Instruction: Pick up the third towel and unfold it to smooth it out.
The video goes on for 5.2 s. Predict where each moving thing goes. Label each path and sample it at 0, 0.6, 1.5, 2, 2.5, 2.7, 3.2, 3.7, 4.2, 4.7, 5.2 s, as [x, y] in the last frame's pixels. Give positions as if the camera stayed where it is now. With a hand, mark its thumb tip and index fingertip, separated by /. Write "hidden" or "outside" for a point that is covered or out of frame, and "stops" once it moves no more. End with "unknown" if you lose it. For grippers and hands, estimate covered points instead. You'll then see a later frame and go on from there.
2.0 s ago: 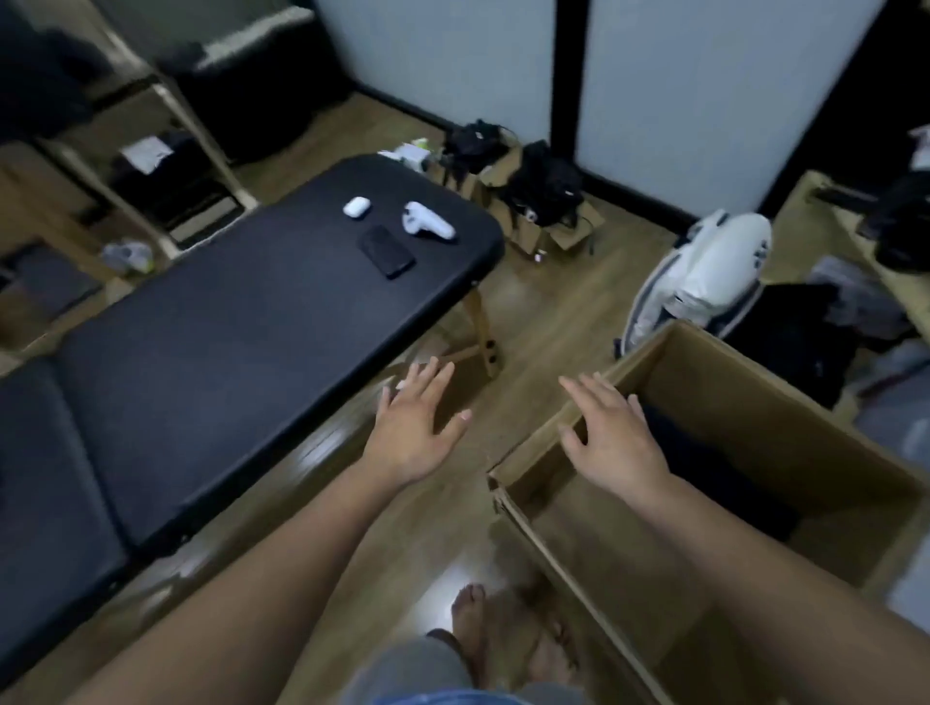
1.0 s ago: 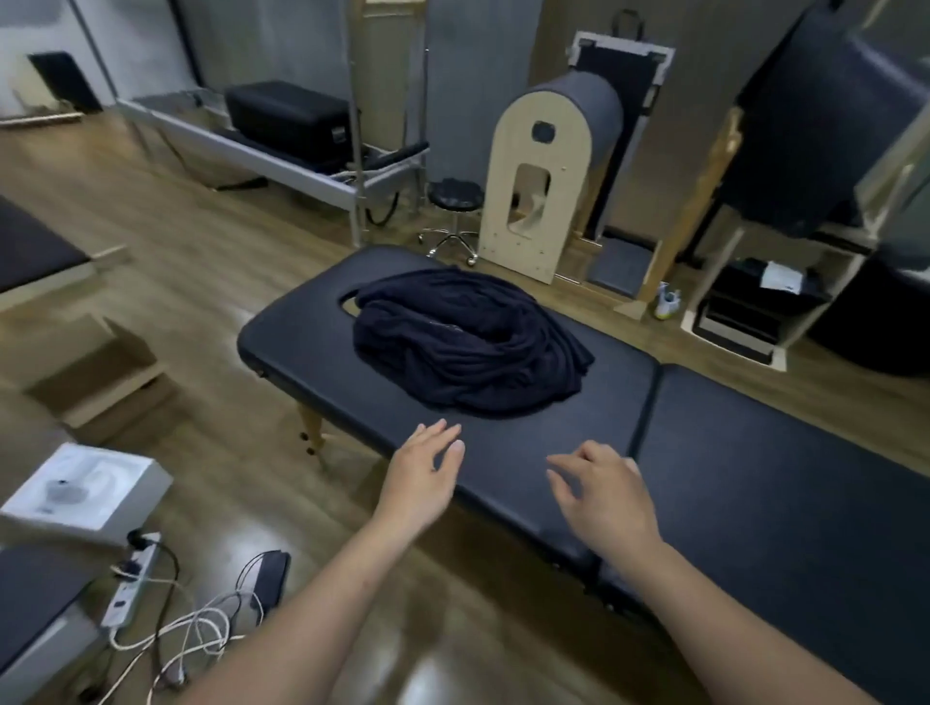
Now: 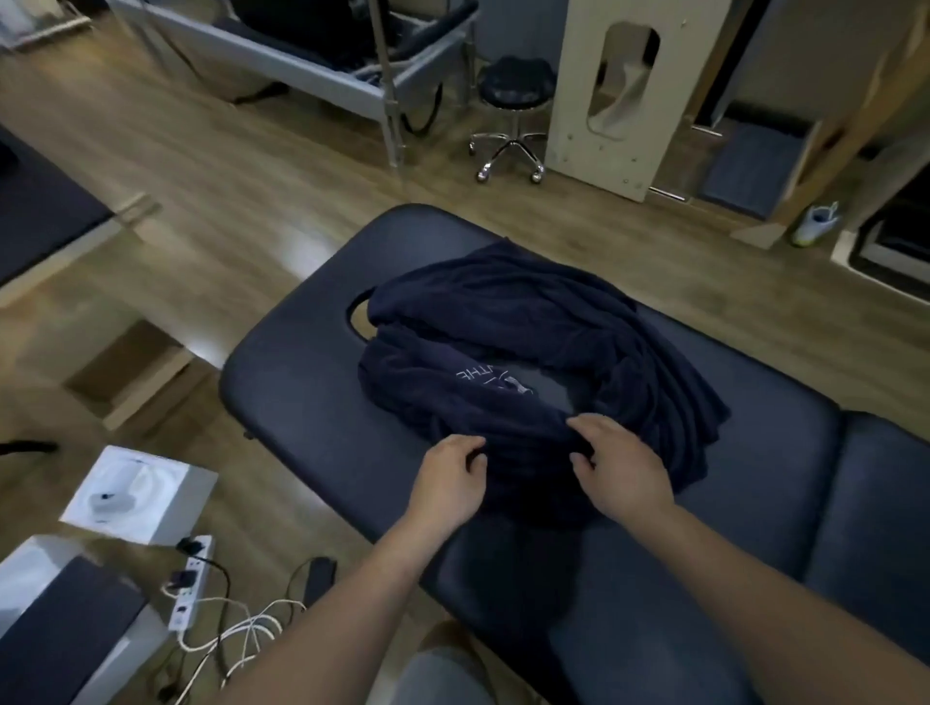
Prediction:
dark navy towel with white logo: [538, 371] [513, 356] [590, 448] [611, 454] outside [801, 465] [749, 476] [738, 484] [646, 511] [673, 526] [666, 530]
left hand: [479, 457]/[480, 441] [520, 352]/[492, 335] [591, 557]/[589, 562] [615, 477]/[621, 438] outside outside/[929, 458] [661, 506]/[671, 488] [492, 371]/[510, 328] [422, 484]/[434, 461] [518, 539]/[558, 551] [624, 644]/[636, 604]
right hand: [573, 449]/[570, 413] [624, 379]/[642, 348] [698, 578]/[713, 543] [918, 576]/[895, 551] unknown

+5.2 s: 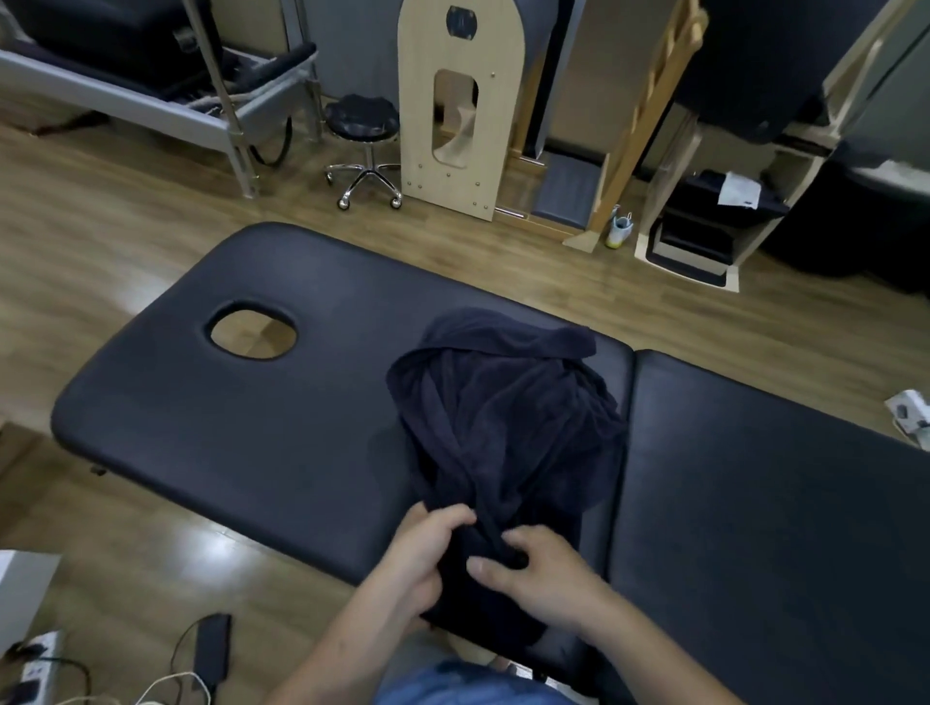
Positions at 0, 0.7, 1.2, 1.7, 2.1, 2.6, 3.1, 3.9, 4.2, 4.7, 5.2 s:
dark navy towel with white logo: [506, 443] [508, 448] [499, 383] [518, 436] [521, 433] [509, 443] [486, 468] [487, 474] [473, 471] [478, 457] [465, 440]
left hand: [477, 527]/[486, 499] [501, 459]/[517, 462] [224, 261]/[249, 250] [525, 503]/[543, 502] [482, 495]/[495, 468] [336, 367]/[344, 372] [384, 443]/[375, 461] [423, 521]/[394, 545] [406, 458]/[398, 449] [513, 456]/[506, 432] [408, 348]/[405, 341]
right hand: [464, 569]/[482, 570] [541, 474]/[517, 456] [824, 483]/[807, 477] [498, 513]/[508, 514] [596, 460]/[590, 444] [692, 465]/[670, 443] [539, 530]/[546, 534] [585, 565]/[582, 568] [501, 463]/[510, 452] [526, 433]/[510, 421] [528, 358]/[528, 344]

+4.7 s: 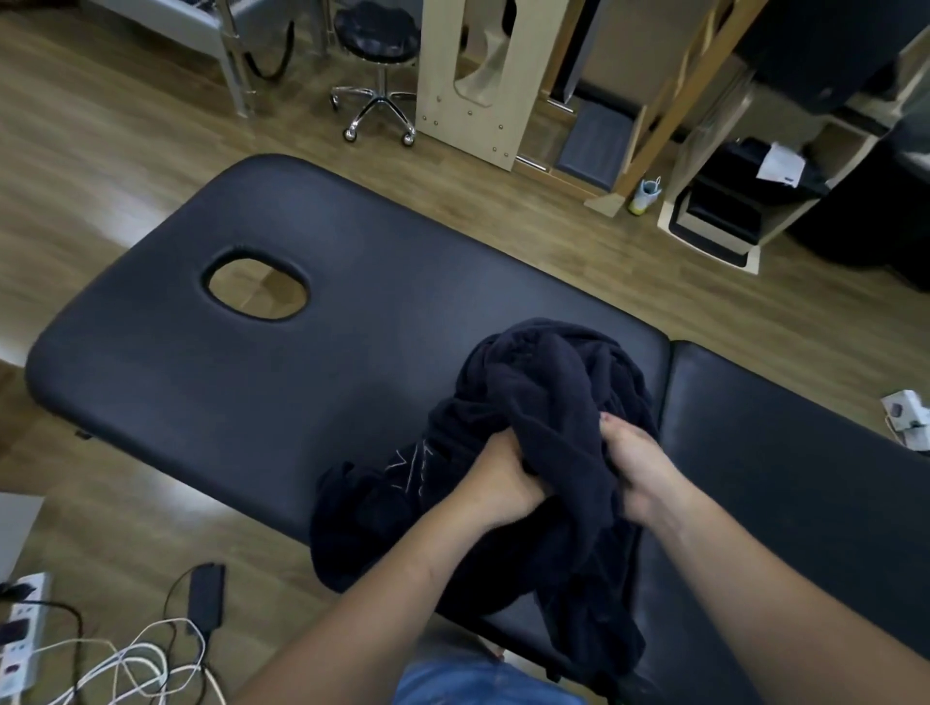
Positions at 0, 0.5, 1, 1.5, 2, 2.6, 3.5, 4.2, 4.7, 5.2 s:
dark navy towel with white logo: [523, 465] [531, 465] [545, 516] [562, 501] [567, 540] [588, 545] outside [922, 158] outside [802, 280]
left hand: [564, 469]/[558, 441] [474, 353]/[472, 345] [562, 418]/[556, 418] [469, 395]/[503, 376] [598, 442]/[599, 372] [634, 431]/[669, 392] outside unknown
right hand: [577, 441]/[563, 428] [605, 370]/[606, 353] [539, 462]/[519, 438] [633, 444]/[589, 404] [602, 441]/[625, 410] [676, 418]/[685, 396] outside outside outside outside

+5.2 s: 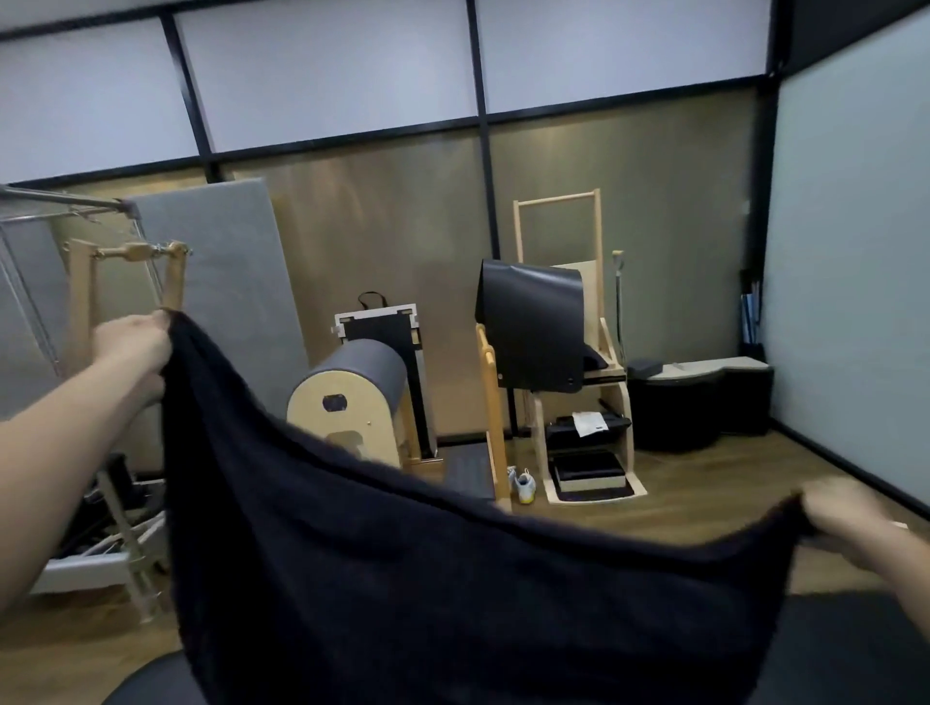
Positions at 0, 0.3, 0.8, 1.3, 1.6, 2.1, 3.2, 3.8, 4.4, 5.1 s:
dark navy towel with white logo: [450, 581] [479, 561] [487, 500] [480, 492] [492, 497] [508, 512] [422, 561] [412, 516] [403, 468] [372, 447]
left hand: [162, 315]/[168, 331] [372, 264]/[383, 283] [452, 333]/[476, 328] [471, 317]/[480, 311] [475, 318]/[485, 316] [481, 322]/[501, 320] [380, 277]/[389, 281] [321, 222]/[340, 221] [320, 183]/[332, 185] [300, 129]/[303, 125]
right hand: [781, 503]/[779, 503] [599, 310]/[576, 313] [519, 272]/[499, 287] [477, 277]/[491, 269] [487, 280]/[512, 280] [491, 270]/[504, 282] [390, 413]/[389, 375] [432, 411]/[421, 367] [448, 435]/[460, 435] [437, 488]/[426, 487]

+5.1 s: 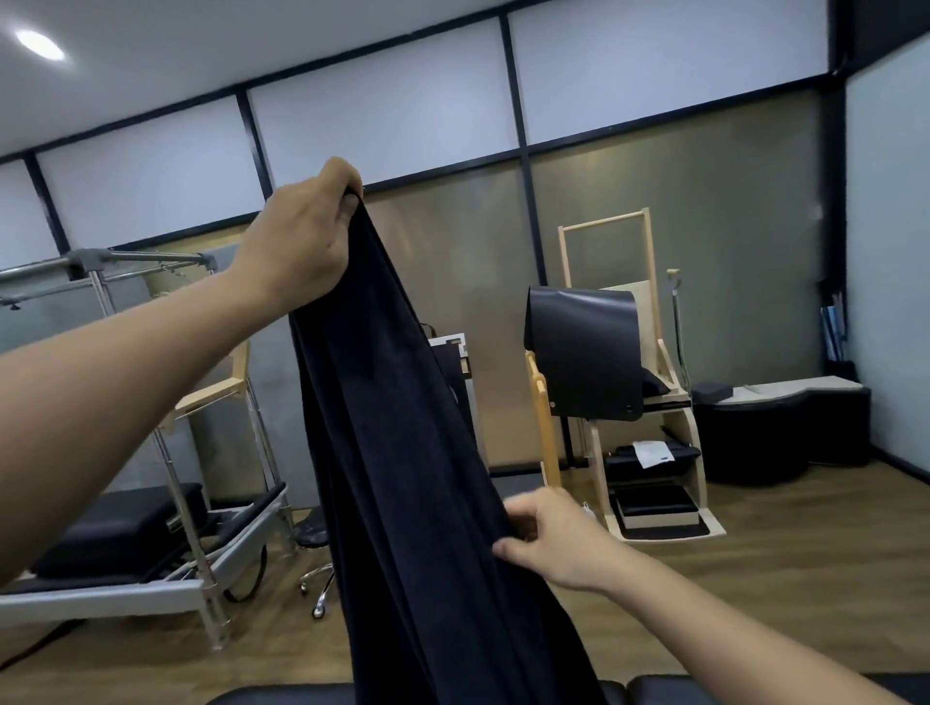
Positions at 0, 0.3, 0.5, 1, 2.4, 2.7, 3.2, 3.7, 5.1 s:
dark navy towel with white logo: [421, 501] [417, 536] [461, 551] [458, 542] [480, 652] outside outside outside outside
left hand: [347, 194]/[350, 189] [249, 256]/[270, 254] [455, 340]/[441, 326] [440, 329]/[422, 327] [297, 465]/[264, 474] [251, 583]/[258, 583] outside outside [479, 639]/[480, 636]
right hand: [490, 542]/[478, 541] [546, 462]/[531, 467] [467, 362]/[451, 369] [501, 455]/[499, 460] [723, 470]/[735, 471] [754, 549]/[755, 541] outside outside outside

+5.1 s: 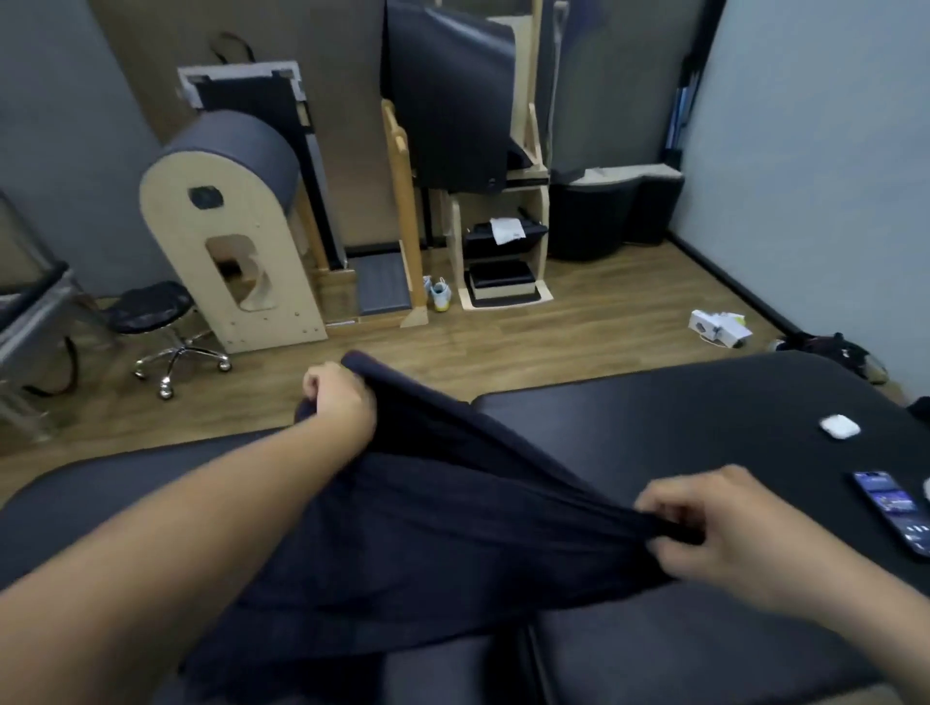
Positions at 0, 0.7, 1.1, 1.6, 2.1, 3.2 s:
dark navy towel with white logo: [421, 523] [370, 516] [366, 533] outside outside outside
left hand: [339, 376]/[340, 375] [72, 492]/[95, 491] [168, 555]/[212, 529] outside unknown
right hand: [655, 548]/[644, 545] [572, 398]/[538, 389] [580, 387]/[549, 385] outside unknown

